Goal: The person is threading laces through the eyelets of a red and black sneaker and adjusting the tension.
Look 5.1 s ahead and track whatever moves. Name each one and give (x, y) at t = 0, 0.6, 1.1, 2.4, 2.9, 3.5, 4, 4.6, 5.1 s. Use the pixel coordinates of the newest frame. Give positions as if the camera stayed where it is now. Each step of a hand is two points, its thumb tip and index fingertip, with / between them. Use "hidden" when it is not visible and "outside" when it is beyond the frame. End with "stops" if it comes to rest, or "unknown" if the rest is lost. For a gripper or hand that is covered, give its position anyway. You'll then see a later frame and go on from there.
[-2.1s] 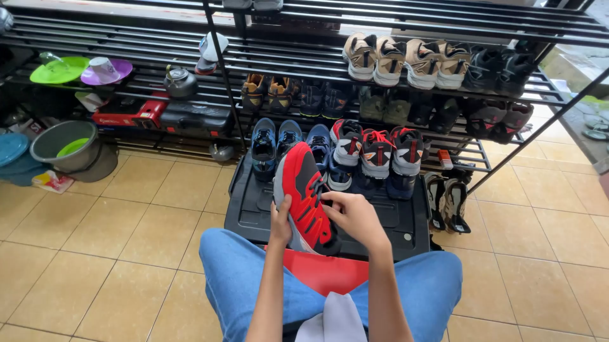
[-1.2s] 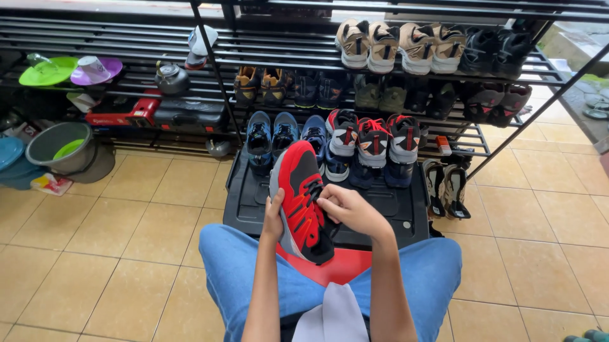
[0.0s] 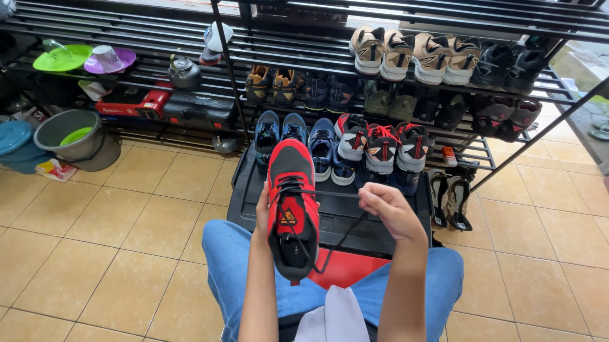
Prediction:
red and black sneaker: (292, 209) (256, 200) (267, 202) (320, 205) (318, 207) (317, 203) (318, 201) (313, 189) (313, 190)
black shoelace: (319, 194) (337, 182) (276, 202) (327, 180) (326, 184) (326, 183) (333, 184) (332, 173) (329, 173)
left hand: (265, 176)/(294, 178) (277, 176)/(313, 182) (284, 173)/(316, 178) (296, 172)/(324, 182) (292, 172)/(319, 184) (289, 171)/(316, 179) (295, 168)/(311, 175) (292, 173)/(297, 180) (290, 174)/(298, 178)
right hand: (363, 192)/(360, 206) (466, 186)/(460, 201) (492, 196)/(481, 200) (357, 180)/(351, 188) (345, 182)/(341, 182) (342, 187)/(344, 186) (343, 189)/(343, 192) (342, 183)/(348, 168) (338, 177)/(334, 173)

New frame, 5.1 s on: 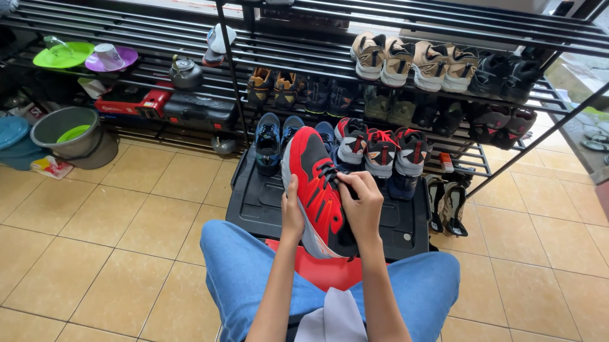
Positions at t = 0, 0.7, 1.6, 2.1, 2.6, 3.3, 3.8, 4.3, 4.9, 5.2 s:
red and black sneaker: (314, 193) (294, 188) (262, 187) (304, 201) (298, 199) (306, 206) (311, 208) (304, 201) (298, 189) (288, 188)
black shoelace: (331, 176) (308, 177) (285, 187) (323, 198) (320, 195) (323, 200) (327, 200) (317, 188) (316, 181) (304, 182)
left hand: (292, 176)/(299, 180) (264, 179)/(278, 172) (229, 199)/(240, 177) (279, 200)/(289, 182) (275, 196)/(289, 178) (278, 196)/(296, 182) (281, 189)/(304, 183) (272, 187)/(294, 177) (280, 196)/(286, 177) (268, 196)/(279, 177)
right hand: (340, 180)/(336, 175) (331, 195)/(337, 194) (386, 222)/(386, 225) (347, 178)/(339, 184) (350, 190)/(348, 177) (364, 198)/(357, 200) (367, 180)/(356, 168) (364, 178)/(365, 175) (322, 183)/(316, 188) (321, 196)/(319, 207)

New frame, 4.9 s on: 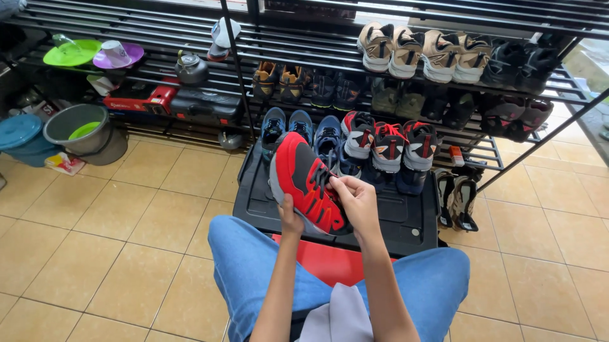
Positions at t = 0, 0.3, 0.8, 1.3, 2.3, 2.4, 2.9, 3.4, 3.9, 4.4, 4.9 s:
red and black sneaker: (304, 184) (294, 183) (285, 183) (301, 184) (298, 182) (298, 183) (268, 184) (249, 194) (316, 185) (331, 189) (328, 189)
black shoelace: (323, 177) (310, 178) (295, 174) (319, 177) (315, 175) (316, 176) (307, 170) (335, 181) (341, 173) stops
left hand: (287, 191)/(292, 172) (274, 192)/(285, 172) (258, 192)/(269, 171) (281, 191)/(291, 173) (286, 197)/(279, 177) (287, 197)/(277, 177) (252, 183)/(241, 188) (228, 180)/(217, 192) (303, 174)/(283, 176) (319, 173)/(305, 172) (322, 170)/(309, 172)
right hand: (329, 179)/(322, 184) (328, 191)/(325, 203) (339, 203)/(337, 216) (329, 189)/(325, 198) (335, 186)/(326, 195) (333, 187)/(325, 198) (390, 179)/(382, 190) (498, 194)/(490, 198) (443, 171)/(434, 166) (364, 177)/(370, 172) (351, 186)/(352, 187)

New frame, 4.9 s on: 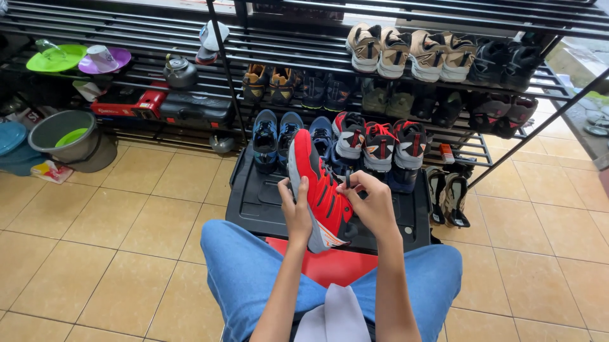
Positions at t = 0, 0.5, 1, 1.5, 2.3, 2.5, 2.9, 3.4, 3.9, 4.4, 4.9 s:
red and black sneaker: (318, 192) (315, 192) (316, 190) (312, 192) (289, 188) (296, 189) (298, 189) (297, 187) (299, 185) (287, 185) (275, 185)
black shoelace: (333, 173) (330, 173) (332, 173) (329, 175) (300, 173) (309, 178) (322, 186) (316, 182) (323, 176) (314, 174) (296, 176)
left hand: (311, 173)/(299, 175) (306, 176)/(300, 176) (301, 176)/(288, 178) (291, 178)/(294, 173) (254, 176)/(272, 171) (267, 180)/(285, 171) (283, 190)/(271, 177) (284, 189)/(278, 179) (294, 187)/(279, 177) (279, 191)/(266, 181) (264, 194)/(250, 183)
right hand: (341, 188)/(342, 189) (334, 194)/(340, 186) (342, 183)/(340, 181) (336, 200)/(328, 197) (380, 211)/(378, 210) (359, 194)/(355, 187) (352, 190)/(352, 192) (334, 204)/(333, 204) (353, 178)/(353, 176) (360, 168)/(347, 182) (343, 185)/(341, 188)

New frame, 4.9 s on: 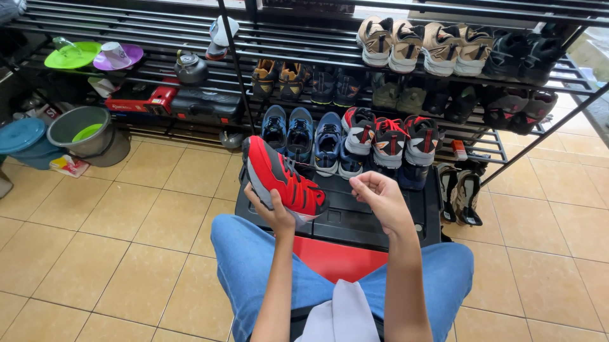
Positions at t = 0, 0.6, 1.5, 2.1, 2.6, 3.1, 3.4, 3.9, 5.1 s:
red and black sneaker: (284, 180) (285, 184) (308, 187) (307, 184) (300, 183) (317, 185) (317, 183) (307, 182) (317, 202)
black shoelace: (304, 171) (291, 186) (311, 193) (318, 191) (329, 193) (333, 179) (337, 179) (322, 174) (331, 202)
left hand: (273, 188)/(259, 178) (254, 183)/(272, 169) (277, 180)/(298, 166) (274, 181)/(297, 168) (264, 177)/(285, 167) (292, 183)/(311, 173) (296, 186)/(317, 177) (284, 183)/(302, 170) (290, 171)/(318, 178)
right hand: (352, 180)/(350, 183) (320, 216)/(317, 214) (331, 206)/(320, 206) (355, 201)/(350, 204) (432, 207)/(423, 207) (393, 205)/(386, 199) (353, 214)/(345, 204) (339, 207)/(333, 194) (379, 196)/(385, 211)

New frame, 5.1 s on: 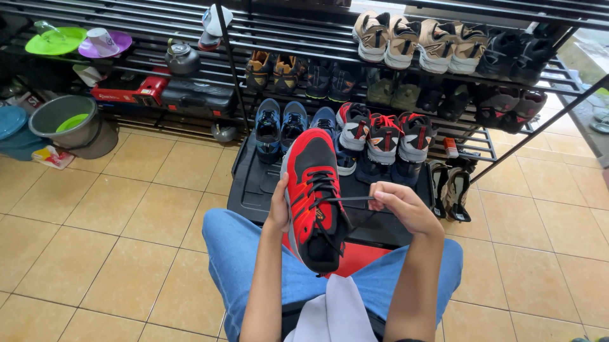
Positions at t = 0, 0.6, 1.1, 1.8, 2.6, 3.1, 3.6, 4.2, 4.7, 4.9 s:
red and black sneaker: (314, 198) (319, 194) (323, 195) (321, 193) (315, 194) (316, 196) (306, 189) (289, 202) (298, 198) (311, 200)
black shoelace: (328, 198) (332, 185) (339, 186) (336, 185) (331, 193) (333, 192) (329, 191) (330, 192) (366, 188) (374, 183)
left hand: (286, 166)/(315, 173) (292, 161)/(317, 172) (305, 164)/(323, 177) (297, 163)/(319, 173) (284, 164)/(312, 171) (293, 166)/(312, 176) (284, 167)/(304, 172) (276, 186)/(299, 180) (283, 175)/(305, 167) (294, 171)/(317, 164)
right hand: (376, 192)/(382, 207) (380, 202)/(374, 205) (344, 200)/(343, 198) (353, 195)/(349, 187) (374, 187)/(371, 200) (384, 184)/(383, 197) (383, 192)/(384, 197) (451, 182)/(448, 200) (527, 205)/(524, 209) (519, 197)/(533, 194)

